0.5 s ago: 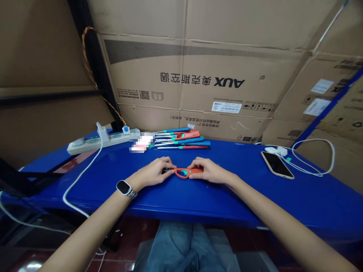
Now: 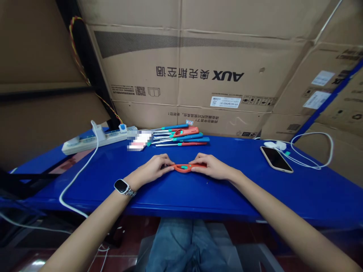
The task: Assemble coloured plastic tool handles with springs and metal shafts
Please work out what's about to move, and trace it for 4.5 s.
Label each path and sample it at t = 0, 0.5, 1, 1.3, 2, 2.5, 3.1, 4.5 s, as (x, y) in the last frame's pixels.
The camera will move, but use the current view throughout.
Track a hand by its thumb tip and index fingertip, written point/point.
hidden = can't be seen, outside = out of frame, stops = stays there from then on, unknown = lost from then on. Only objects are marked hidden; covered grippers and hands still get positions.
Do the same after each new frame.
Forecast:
orange long-neck lighter: (183, 168) (184, 169) (184, 169) (184, 167) (180, 161) (174, 153) (132, 161) (159, 159)
small teal plastic collar: (149, 144) (149, 144) (149, 144) (149, 144) (149, 144) (149, 144) (148, 144) (197, 147)
left hand: (176, 168)/(177, 168) (175, 168)/(174, 170) (174, 168)/(171, 169) (173, 165)/(169, 165) (172, 158)/(172, 157) (171, 135)/(174, 142) (139, 142)/(142, 145) (173, 157)/(167, 163)
right hand: (191, 169)/(186, 166) (192, 170)/(188, 167) (192, 174)/(192, 166) (193, 169)/(199, 172) (188, 169)/(193, 167) (179, 156)/(179, 170) (148, 146)/(151, 143) (196, 144)/(200, 147)

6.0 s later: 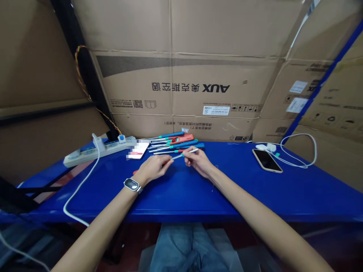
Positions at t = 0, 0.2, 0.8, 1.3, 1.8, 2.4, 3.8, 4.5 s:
orange long-neck lighter: (164, 162) (171, 163) (173, 162) (179, 156) (185, 151) (171, 170) (175, 176) (175, 176)
small teal plastic collar: (182, 155) (183, 155) (185, 154) (186, 153) (193, 141) hidden hidden (162, 177)
small red-handled screwdriver: (213, 184) (213, 184) (213, 184) (213, 184) (213, 184) (213, 184) (207, 162) (163, 149)
left hand: (173, 162)/(171, 167) (175, 166)/(178, 151) (173, 165)/(178, 147) (172, 164)/(164, 166) (172, 160)/(172, 166) (162, 165)/(162, 173) (204, 154)/(196, 163) (167, 150)/(166, 158)
right hand: (183, 153)/(187, 154) (174, 160)/(178, 160) (170, 161)/(176, 163) (186, 149)/(189, 152) (179, 153)/(179, 158) (176, 176)/(171, 165) (198, 159)/(203, 154) (167, 150)/(170, 149)

